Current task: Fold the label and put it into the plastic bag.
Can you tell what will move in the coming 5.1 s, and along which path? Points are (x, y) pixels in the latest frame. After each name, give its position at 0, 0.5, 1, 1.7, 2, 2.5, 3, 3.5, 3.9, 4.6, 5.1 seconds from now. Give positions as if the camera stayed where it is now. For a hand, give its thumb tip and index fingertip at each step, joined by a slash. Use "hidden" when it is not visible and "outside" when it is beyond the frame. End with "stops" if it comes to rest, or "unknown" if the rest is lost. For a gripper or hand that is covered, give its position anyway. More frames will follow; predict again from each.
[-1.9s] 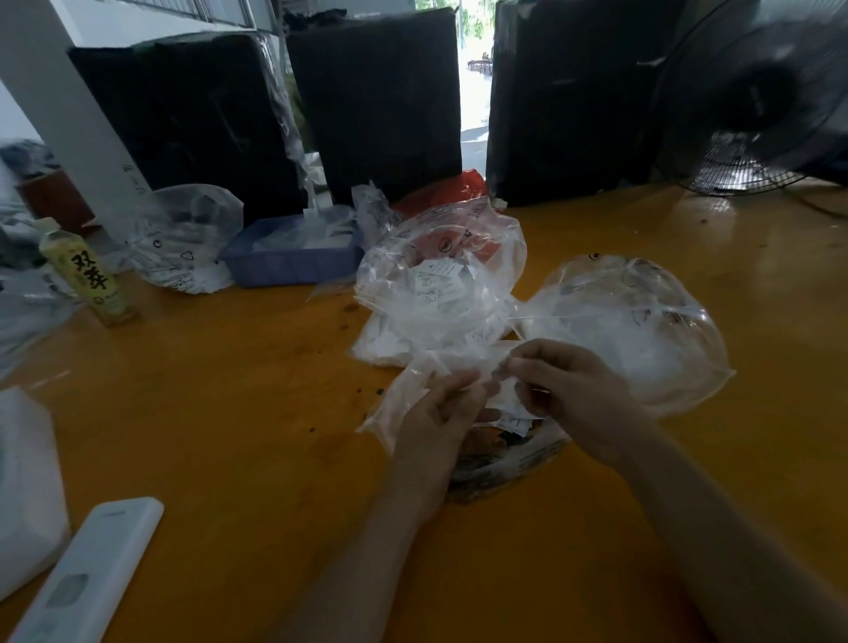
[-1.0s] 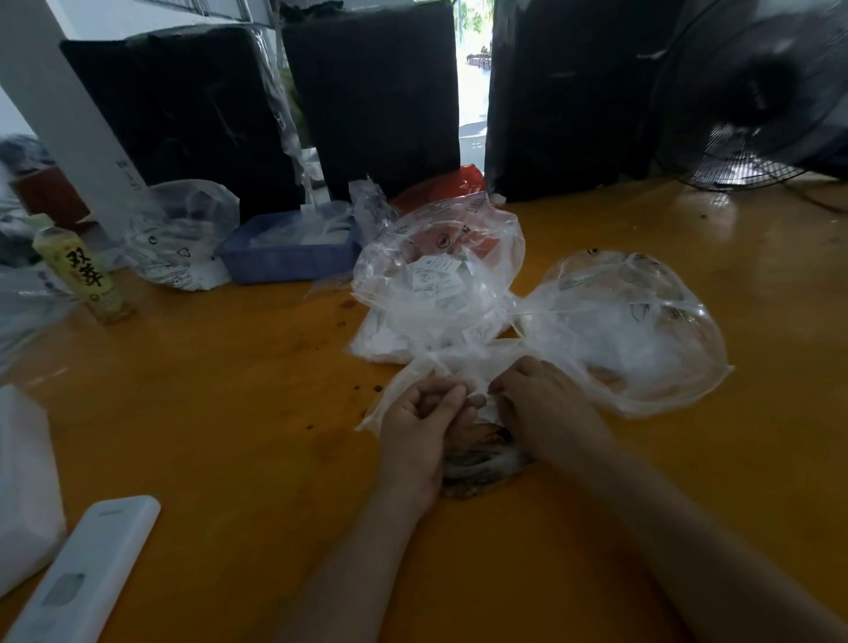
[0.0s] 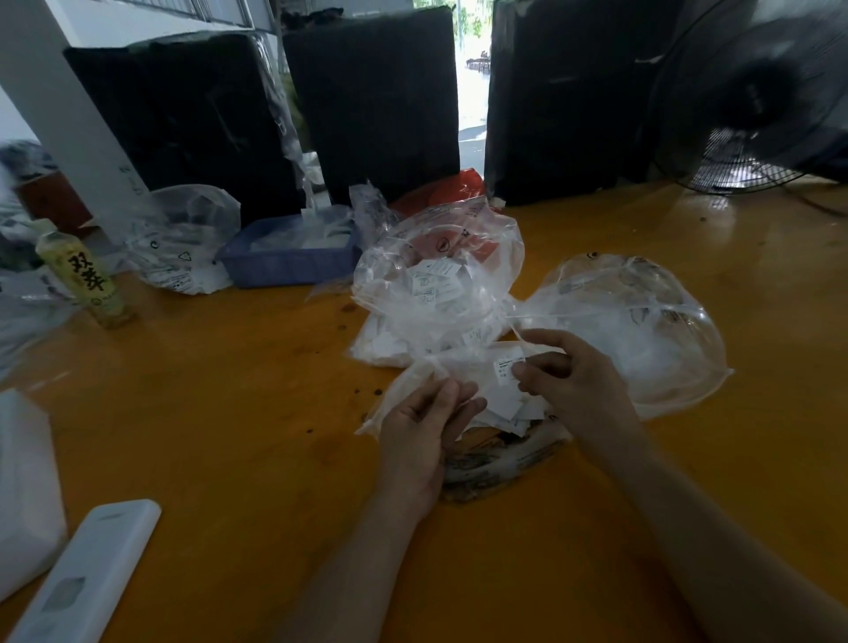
white printed label: (509, 370) (528, 358) (502, 362) (483, 394) (477, 402) (470, 401) hidden hidden hidden hidden hidden
left hand: (451, 385)/(458, 380) (456, 388)/(464, 379) (464, 388)/(471, 378) (464, 388)/(474, 379) (463, 387)/(469, 376) (447, 372)/(477, 378) (434, 371)/(469, 380) (432, 376)/(466, 385) (429, 378)/(466, 388) (484, 385)/(485, 368) (487, 395)/(484, 386)
right hand: (514, 363)/(521, 335) (510, 371)/(513, 355) (511, 358)/(506, 359) (498, 379)/(493, 386) (491, 382)/(487, 381) (493, 373)/(481, 378) (464, 318)/(453, 311) (582, 358)/(576, 342) (612, 359)/(608, 366) (505, 366)/(489, 374) (495, 373)/(516, 377)

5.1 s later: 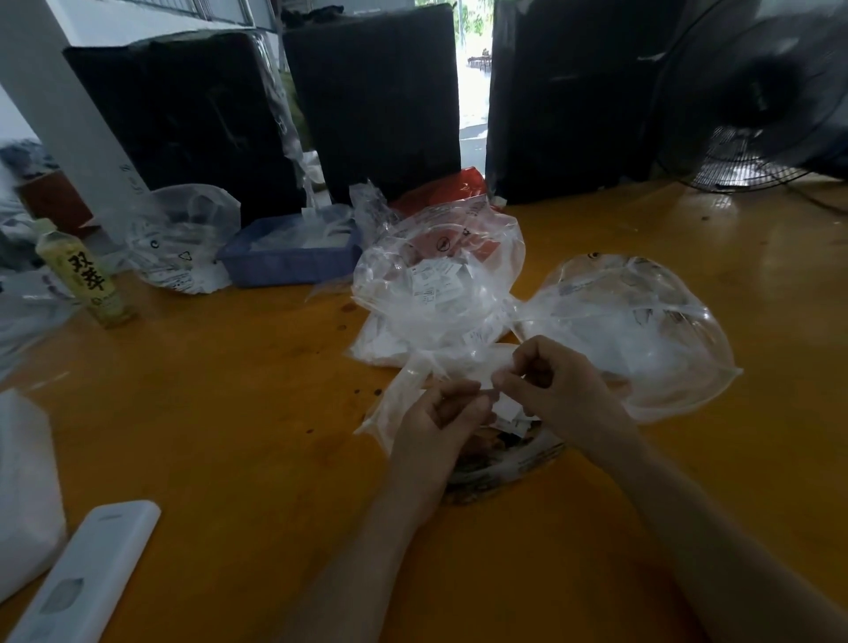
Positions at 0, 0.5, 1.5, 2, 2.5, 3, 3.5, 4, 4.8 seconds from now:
white printed label: hidden hidden hidden (504, 380) (512, 355) (505, 356) (496, 370) (487, 372) (489, 400)
small clear plastic bag: (488, 388) (481, 394) (479, 401) (465, 396) (467, 393) (473, 394) (479, 394) (481, 394) (486, 402)
left hand: (487, 395)/(484, 386) (475, 390)/(478, 407) (478, 393)/(481, 387) (462, 387)/(468, 385) (461, 388)/(469, 379) (471, 392)/(476, 381) (473, 395)/(478, 382) (478, 399)/(481, 384) (472, 390)/(475, 380)
right hand: (495, 373)/(517, 378) (500, 375)/(506, 381) (492, 376)/(494, 386) (515, 366)/(515, 375) (526, 349)/(526, 357) (522, 353)/(524, 344) (519, 360)/(517, 351) (511, 364)/(511, 356) (502, 377)/(503, 354)

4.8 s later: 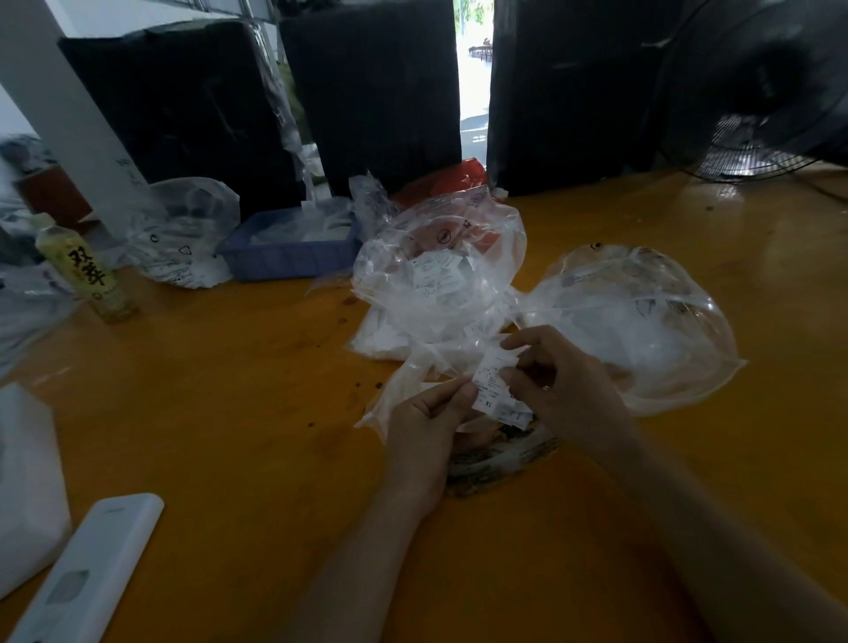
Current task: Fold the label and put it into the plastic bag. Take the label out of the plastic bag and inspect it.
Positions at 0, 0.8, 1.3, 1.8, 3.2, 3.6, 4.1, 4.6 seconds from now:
white printed label: hidden hidden hidden hidden hidden hidden (525, 349) (509, 355)
left hand: (473, 383)/(477, 373) (450, 370)/(472, 372) (442, 369)/(473, 377) (439, 370)/(472, 383) (464, 384)/(462, 374) (459, 384)/(464, 374) (463, 381)/(468, 374) (468, 389)/(469, 372)
right hand: (504, 369)/(505, 346) (495, 268)/(491, 257) (595, 321)/(610, 355) (609, 332)/(603, 337) (495, 390)/(489, 367) (500, 380)/(501, 385) (532, 344)/(535, 357) (521, 345)/(513, 344)

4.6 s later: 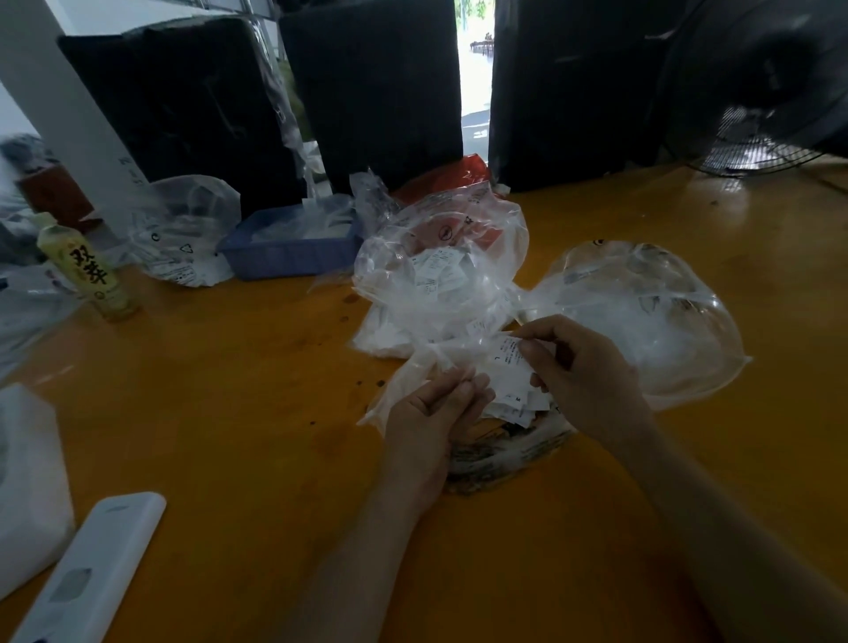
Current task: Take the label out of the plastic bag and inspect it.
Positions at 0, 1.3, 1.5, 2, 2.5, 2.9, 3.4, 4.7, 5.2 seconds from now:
white printed label: (511, 353) (478, 398) (477, 402) hidden hidden hidden hidden hidden hidden
small clear plastic bag: hidden hidden hidden hidden hidden hidden (548, 341) (469, 385) (471, 388)
left hand: (470, 387)/(471, 370) (468, 380)/(474, 369) (473, 381)/(476, 367) (447, 363)/(474, 368) (447, 370)/(476, 376) (447, 372)/(476, 380) (457, 363)/(480, 373) (467, 383)/(470, 375) (466, 386)/(466, 374)
right hand: (523, 343)/(515, 341) (496, 364)/(480, 366) (492, 374)/(484, 350) (480, 264)/(473, 254) (573, 311)/(577, 343) (623, 350)/(616, 356) (559, 326)/(555, 358) (493, 396)/(496, 377) (531, 345)/(523, 351)

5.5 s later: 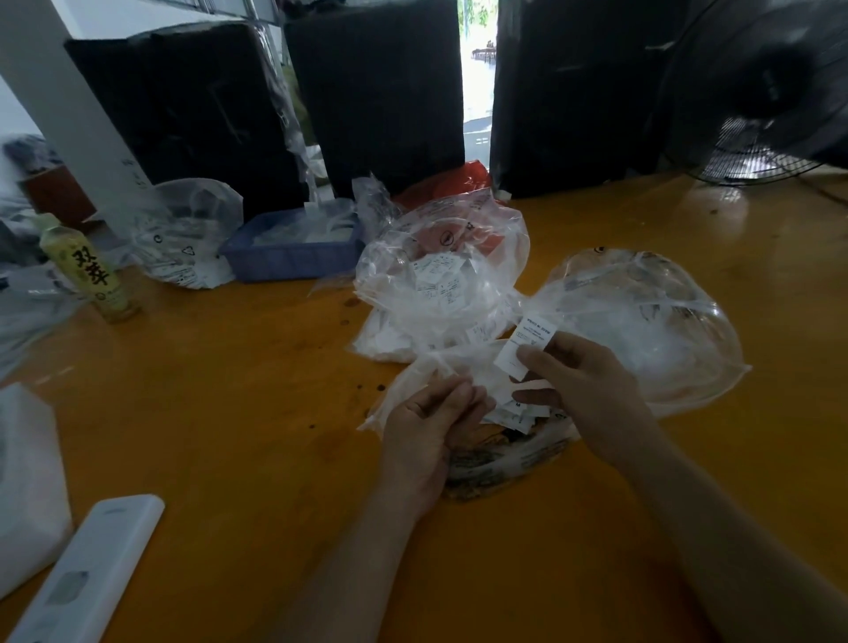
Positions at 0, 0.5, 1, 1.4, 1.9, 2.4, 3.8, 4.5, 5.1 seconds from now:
white printed label: (525, 346) (535, 352) (497, 378) (491, 388) (479, 401) hidden hidden hidden hidden
left hand: (469, 391)/(473, 380) (470, 396)/(472, 380) (469, 393)/(471, 378) (475, 392)/(475, 376) (474, 389)/(475, 376) (442, 373)/(464, 369) (437, 373)/(468, 379) (486, 386)/(477, 369) (479, 387)/(479, 390)
right hand: (520, 347)/(513, 352) (517, 355)/(525, 351) (509, 366)/(507, 370) (506, 368)/(510, 351) (492, 371)/(489, 357) (475, 253)/(465, 257) (617, 351)/(612, 340) (505, 371)/(483, 358) (494, 367)/(498, 379)

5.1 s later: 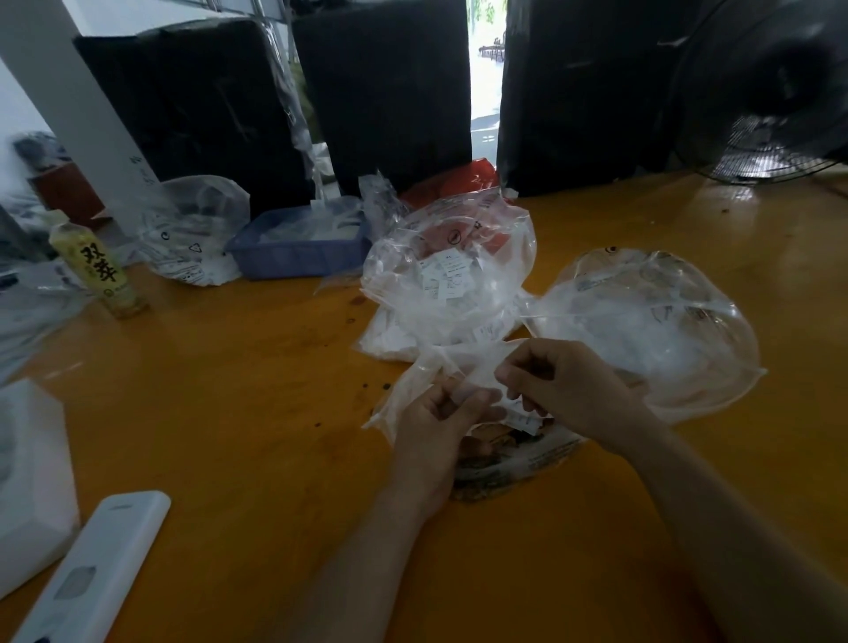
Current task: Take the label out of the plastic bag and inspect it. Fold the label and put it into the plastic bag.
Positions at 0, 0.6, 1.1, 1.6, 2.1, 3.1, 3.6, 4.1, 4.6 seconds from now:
white printed label: hidden hidden hidden (532, 326) (523, 347) (500, 391) (491, 403) (484, 402) (479, 406)
small clear plastic bag: (485, 383) (470, 393) (475, 394) (478, 391) (474, 388) (492, 400) (489, 406) (483, 405) (479, 407)
left hand: (486, 387)/(486, 389) (468, 381)/(472, 386) (476, 383)/(480, 383) (472, 383)/(485, 378) (465, 374)/(480, 372) (490, 383)/(499, 378) (480, 384)/(489, 371) (476, 381)/(491, 376) (473, 378)/(484, 367)
right hand: (501, 367)/(505, 380) (500, 386)/(497, 373) (504, 389)/(513, 393) (545, 321)/(539, 343) (530, 340)/(528, 340) (514, 371)/(493, 367) (496, 372)/(498, 357) (497, 371)/(487, 362) (492, 382)/(493, 373)

